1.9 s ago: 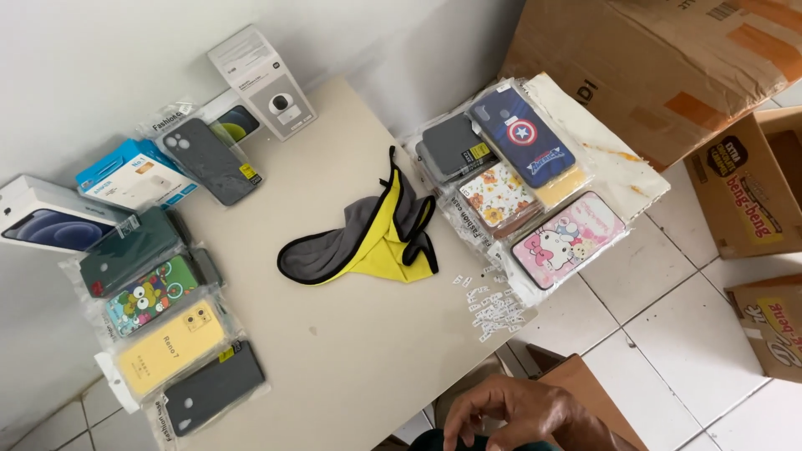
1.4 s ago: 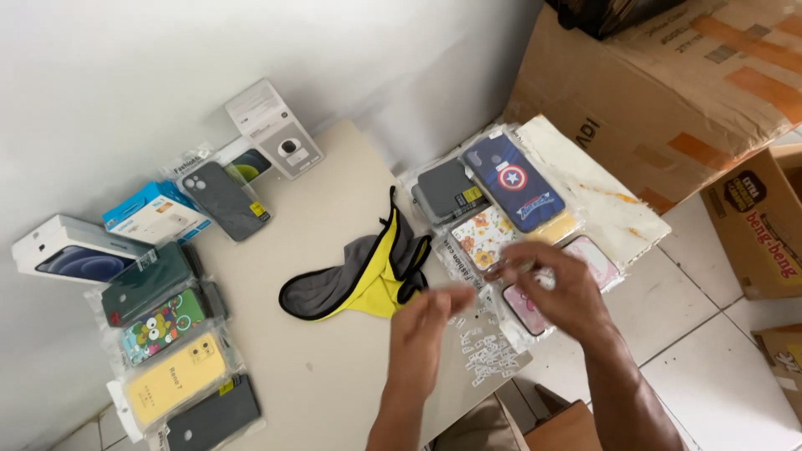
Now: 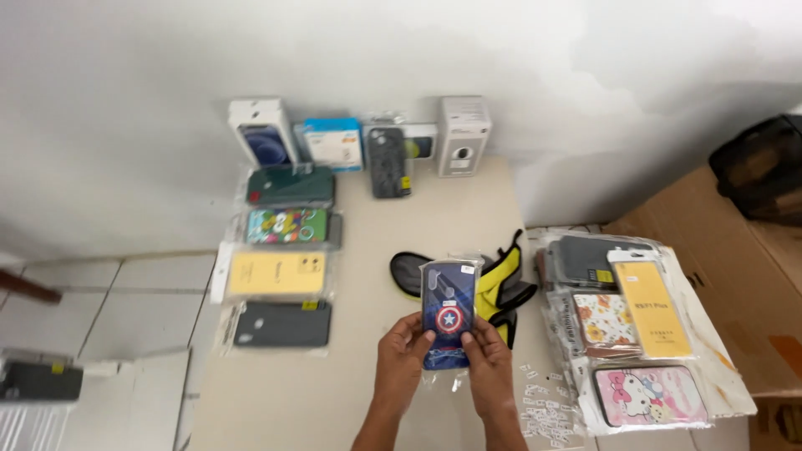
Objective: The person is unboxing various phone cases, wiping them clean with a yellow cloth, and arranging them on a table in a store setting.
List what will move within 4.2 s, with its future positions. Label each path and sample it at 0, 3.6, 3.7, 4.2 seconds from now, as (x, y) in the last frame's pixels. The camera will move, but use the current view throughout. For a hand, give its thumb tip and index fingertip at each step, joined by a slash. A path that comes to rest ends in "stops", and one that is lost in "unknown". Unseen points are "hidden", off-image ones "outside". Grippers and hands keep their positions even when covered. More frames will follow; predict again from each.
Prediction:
blue Captain America phone case: (449, 314) (408, 328) stops
clear plastic sleeve: (449, 314) (409, 328) stops
small white label sticker: (449, 303) (408, 317) stops
left hand: (436, 334)/(434, 315) (393, 348)/(390, 327) stops
right hand: (466, 335)/(469, 317) outside outside (425, 380)/(438, 354)

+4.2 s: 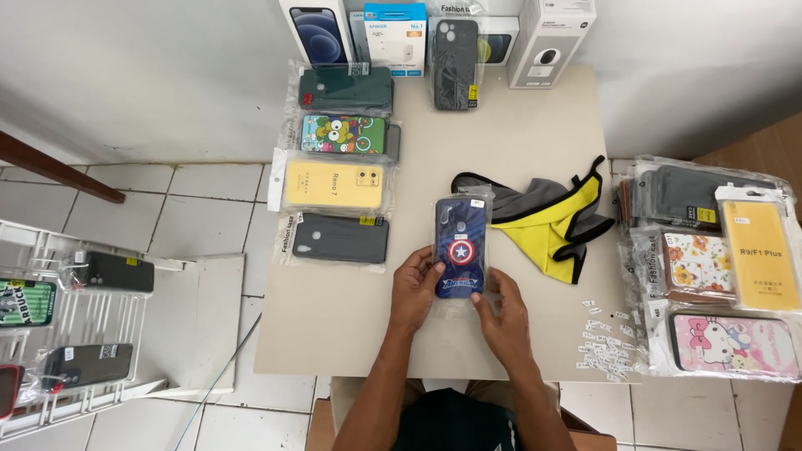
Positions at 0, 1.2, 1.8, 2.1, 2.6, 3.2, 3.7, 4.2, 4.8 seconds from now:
blue Captain America phone case: (460, 248) (450, 250) (442, 250) (444, 282) (462, 354) (534, 325) (510, 312) (519, 297) (489, 280)
clear plastic sleeve: (461, 248) (450, 250) (442, 248) (440, 252) (440, 247) (450, 254) (432, 248) (434, 282) (421, 277)
small white label sticker: (461, 237) hidden hidden hidden hidden (524, 315) (508, 296) (518, 281) (488, 264)
left hand: (443, 265)/(442, 245) (429, 246)/(477, 246) (412, 237)/(461, 242) (412, 240)/(467, 242) (414, 241)/(461, 236) (452, 244)/(466, 243) (446, 254)/(420, 231) (433, 283)/(400, 249) (433, 305)/(433, 282)
right hand: (475, 295)/(489, 272) (445, 312)/(469, 285) (451, 303)/(447, 302) (458, 337)/(456, 335) (483, 409)/(485, 420) (575, 370)/(577, 363) (539, 354)/(534, 337) (529, 349)/(539, 329) (492, 335)/(513, 310)

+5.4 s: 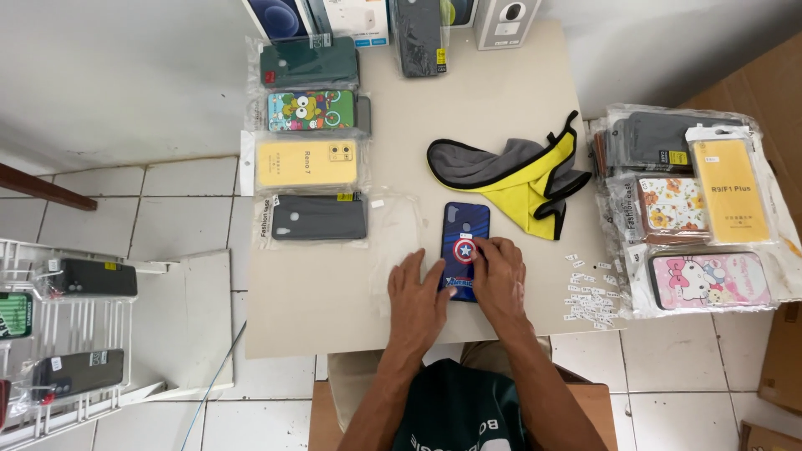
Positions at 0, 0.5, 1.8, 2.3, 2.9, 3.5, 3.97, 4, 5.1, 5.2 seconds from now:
small white label sticker: (466, 236) (466, 236) (466, 236) (466, 236) (463, 236) (464, 236) (465, 235) (466, 235) (583, 301) (589, 297)
left hand: (449, 289)/(441, 264) (462, 302)/(447, 269) stops
right hand: (475, 256)/(475, 244) (468, 252)/(471, 238) (467, 250)/(466, 237) (467, 248)/(469, 235) (464, 239)/(467, 238) (468, 235)/(469, 236) (476, 236)/(474, 238) (479, 236)/(476, 239) (585, 304)/(589, 306) (585, 303)/(596, 304)

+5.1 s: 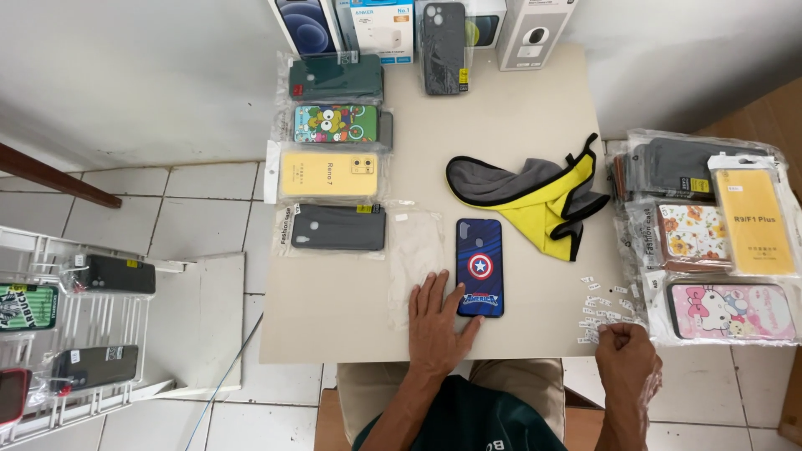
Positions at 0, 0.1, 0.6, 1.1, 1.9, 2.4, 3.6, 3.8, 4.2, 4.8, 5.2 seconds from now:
yellow and gray cloth: (535, 198) (535, 198) (535, 198) (535, 198) (526, 233) (530, 230) (534, 244) (530, 226) (534, 204) (531, 239) (531, 245)
left hand: (481, 315)/(462, 286) (481, 316)/(462, 285) (481, 316)/(461, 286) (476, 308)/(459, 282) (474, 308)/(460, 282) (474, 307)/(457, 278) (471, 308)/(457, 282) (474, 306)/(459, 277) (474, 306)/(458, 278) (472, 311)/(440, 268) (474, 309)/(447, 271)
right hand: (605, 329)/(609, 332) (605, 328)/(617, 330) (550, 281)/(553, 266) (481, 236)/(492, 213) (468, 286)/(470, 267) (467, 249)/(468, 237) (471, 305)/(465, 268) (460, 276)/(460, 237) (467, 229)/(466, 204) (473, 311)/(468, 274) (474, 314)/(467, 276)

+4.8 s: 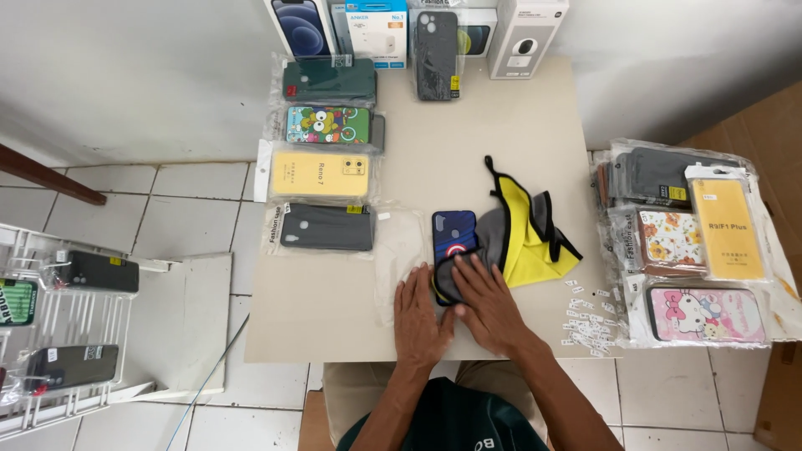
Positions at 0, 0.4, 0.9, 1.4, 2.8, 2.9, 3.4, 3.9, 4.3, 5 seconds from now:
blue Captain America phone case: (456, 257) (455, 256) (456, 253) (454, 255) (484, 262) (484, 266) (468, 271) (468, 279) (450, 285) (442, 273)
clear plastic sleeve: (401, 264) (401, 264) (401, 264) (401, 264) (395, 272) (398, 276) (386, 276) stops
yellow and gray cloth: (511, 239) (512, 245) (531, 191) stops
left hand: (454, 308)/(424, 266) (455, 306)/(430, 268) (456, 300)/(431, 267) (453, 303)/(436, 270) (432, 309)/(430, 285) (435, 313)/(432, 287) (458, 289)/(451, 270) (459, 277)/(452, 255) (466, 321)/(461, 296) (454, 319)/(459, 303)
right hand: (454, 308)/(450, 272) (455, 310)/(450, 274) (455, 210)/(466, 186) (454, 270)/(480, 254) (482, 281)/(490, 267) (481, 285)/(490, 271) (483, 299)/(466, 291) (481, 293)/(496, 270) (476, 291)/(479, 282) (459, 237)/(452, 226)

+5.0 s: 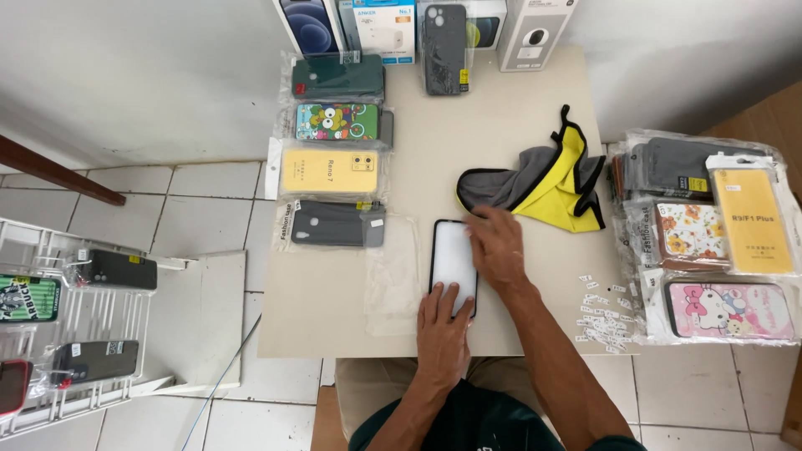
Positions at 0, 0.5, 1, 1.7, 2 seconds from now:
right hand: (471, 232)/(463, 222) (454, 244)/(460, 222) (448, 250)/(465, 210) (464, 259)/(479, 225) (473, 250)/(482, 223)

